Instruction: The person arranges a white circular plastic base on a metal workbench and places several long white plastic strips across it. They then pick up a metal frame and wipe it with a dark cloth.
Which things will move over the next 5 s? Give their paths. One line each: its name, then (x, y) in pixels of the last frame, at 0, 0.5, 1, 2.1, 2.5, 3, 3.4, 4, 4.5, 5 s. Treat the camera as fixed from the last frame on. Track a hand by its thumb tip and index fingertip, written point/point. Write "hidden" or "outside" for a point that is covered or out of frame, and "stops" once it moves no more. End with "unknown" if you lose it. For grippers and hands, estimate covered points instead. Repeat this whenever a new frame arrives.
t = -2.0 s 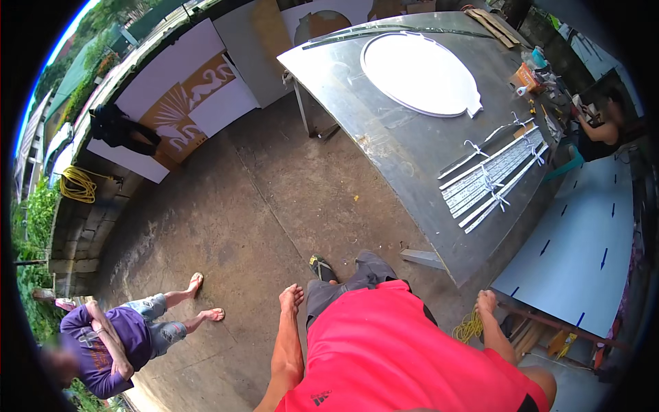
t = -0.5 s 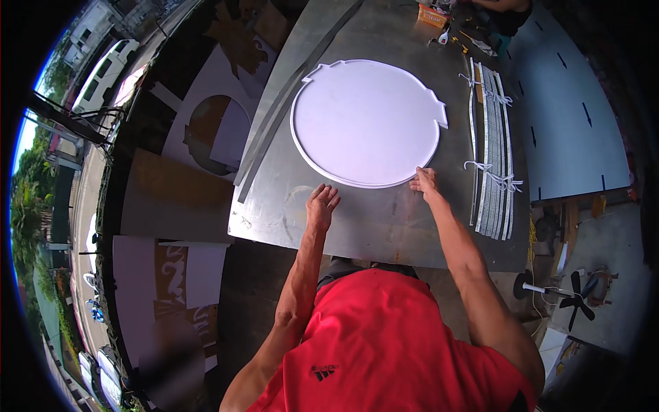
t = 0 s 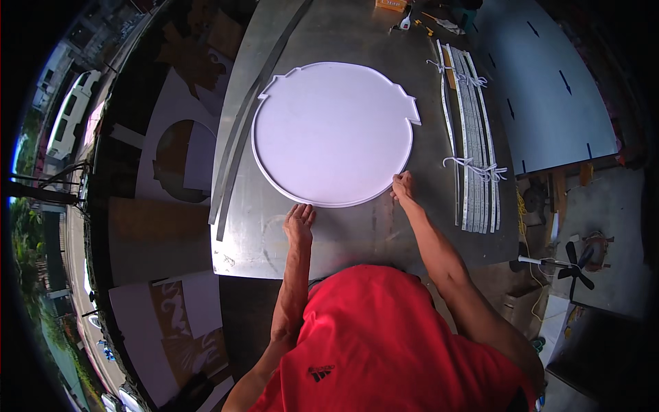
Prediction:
white circular plastic base: (333, 134) (331, 134) (326, 133) (284, 143) (276, 150) (310, 167) (343, 167) (351, 167) stops
left hand: (299, 206)/(298, 203) (296, 202)/(298, 203) (290, 198)/(291, 195) (228, 199)/(225, 185) (198, 205)/(199, 186) (220, 151)/(226, 148) (259, 158)/(257, 154) (268, 180)/(268, 177) (271, 184)/(267, 180) (276, 187)/(273, 191)
right hand: (394, 174)/(398, 179) (392, 174)/(401, 177) (391, 171)/(392, 174) (406, 146)/(393, 154) (396, 148)/(377, 159) (398, 208)/(389, 200) (403, 223)/(401, 214) (422, 204)/(422, 197) (429, 203)/(438, 198) (425, 209)/(433, 201)

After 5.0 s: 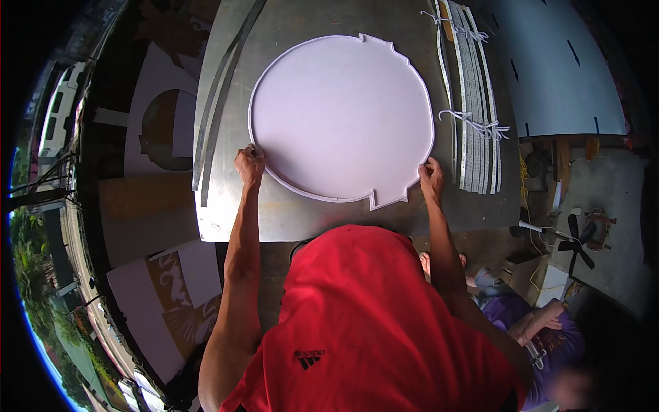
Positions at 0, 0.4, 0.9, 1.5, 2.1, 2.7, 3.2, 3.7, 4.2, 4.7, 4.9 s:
left hand: (259, 145)/(256, 149) (261, 149)/(258, 150) (262, 154)/(253, 145) (268, 160)/(250, 149) (272, 160)/(257, 147) (272, 159)/(259, 147) (271, 160)/(259, 148) (268, 158)/(256, 147) (271, 161)/(260, 148) (279, 168)/(263, 160) (279, 168)/(260, 158)
right hand: (420, 165)/(429, 157) (421, 165)/(430, 156) (419, 165)/(428, 157) (417, 166)/(426, 157) (419, 164)/(434, 152) (419, 48)/(438, 25) (410, 100)/(416, 89) (411, 201)/(415, 200) (417, 208)/(421, 205) (427, 174)/(433, 169) (423, 158)/(433, 150)

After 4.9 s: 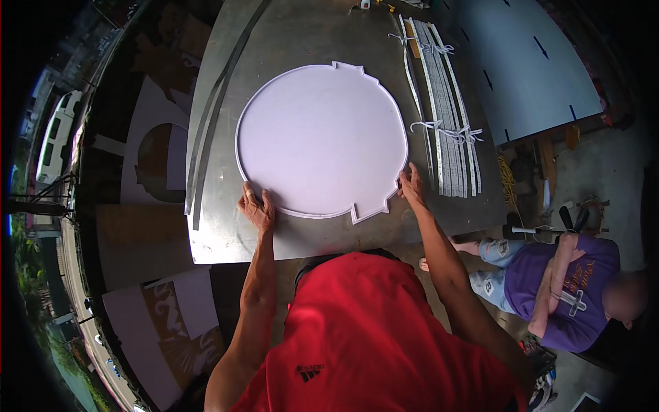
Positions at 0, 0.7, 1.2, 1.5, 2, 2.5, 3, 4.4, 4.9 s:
right hand: (401, 171)/(412, 163) (397, 168)/(409, 156) (398, 170)/(411, 158) (398, 168)/(409, 158) (400, 168)/(407, 162) (405, 167)/(413, 158) (407, 167)/(414, 157) (416, 175)/(419, 168) (465, 221)/(478, 214)

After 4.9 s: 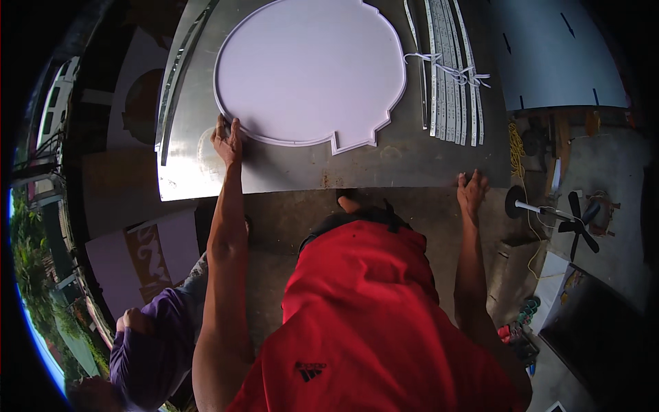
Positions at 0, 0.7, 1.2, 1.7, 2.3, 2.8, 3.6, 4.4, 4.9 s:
left hand: (233, 123)/(218, 119) (334, 227)/(312, 203) (333, 218)/(327, 202) (330, 160)/(325, 153) (379, 75)/(375, 59) (385, 69)/(381, 49) stops
right hand: (460, 174)/(476, 169) (458, 159)/(473, 155) (454, 165)/(466, 163) (467, 160)/(470, 158) (482, 112)/(487, 106) (488, 124)/(492, 116) stops

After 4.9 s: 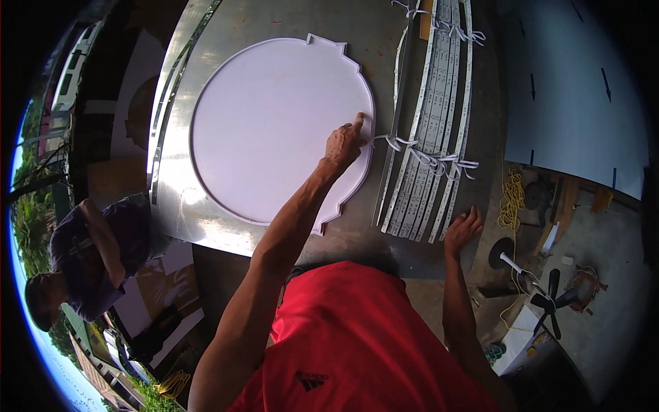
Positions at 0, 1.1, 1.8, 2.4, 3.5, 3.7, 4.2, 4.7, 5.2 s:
left hand: (359, 143)/(362, 115) (324, 141)/(321, 123) (237, 203)/(223, 204) (240, 204)/(224, 201) (239, 204)/(224, 201) (240, 204)/(225, 200) (230, 199)/(217, 196) (386, 150)/(372, 124) (399, 135)/(394, 121)
right hand: (466, 215)/(474, 207) (467, 210)/(474, 203) (411, 182)/(415, 170) (366, 164)/(379, 151) (372, 163)/(380, 159) (378, 165)/(388, 156) (392, 170)/(400, 166) (380, 190)/(388, 185) (380, 196)/(389, 192)

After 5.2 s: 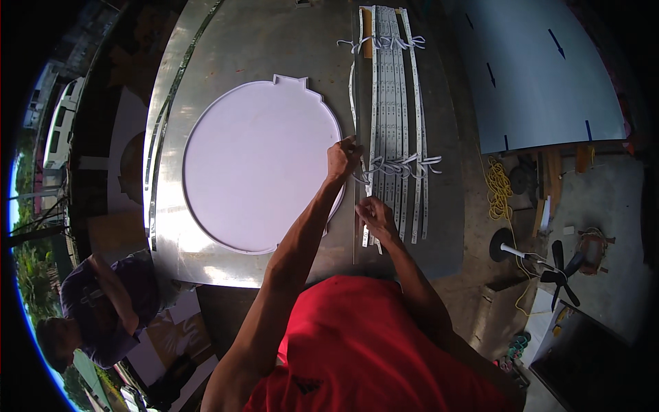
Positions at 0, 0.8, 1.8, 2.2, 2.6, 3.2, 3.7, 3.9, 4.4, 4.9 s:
long white LED strip: (355, 129) (369, 129) (373, 138) (368, 123) (369, 124) (378, 120) (364, 124) (354, 127) (343, 136) (334, 127)
long white LED strip: (356, 122) (366, 122) (366, 127) (362, 123) (365, 129) (367, 124) (368, 132) (369, 131) (361, 135) (357, 126)
left hand: (362, 150)/(356, 139) (368, 145)/(360, 127) (365, 149)/(368, 142) (362, 136)/(363, 141) (366, 143)/(366, 147) (369, 148)/(366, 155) (366, 151)/(365, 155) (354, 146)/(356, 155) (350, 170)/(351, 182) (333, 164)/(337, 170)
right hand: (356, 209)/(364, 204) (380, 197)/(384, 191) (381, 121)/(377, 121) (363, 102)/(363, 104) (362, 99)/(363, 99) (371, 99)/(370, 101) (362, 97)/(354, 98) (350, 98)/(344, 98) (356, 103)/(354, 111) (423, 178)/(435, 172)

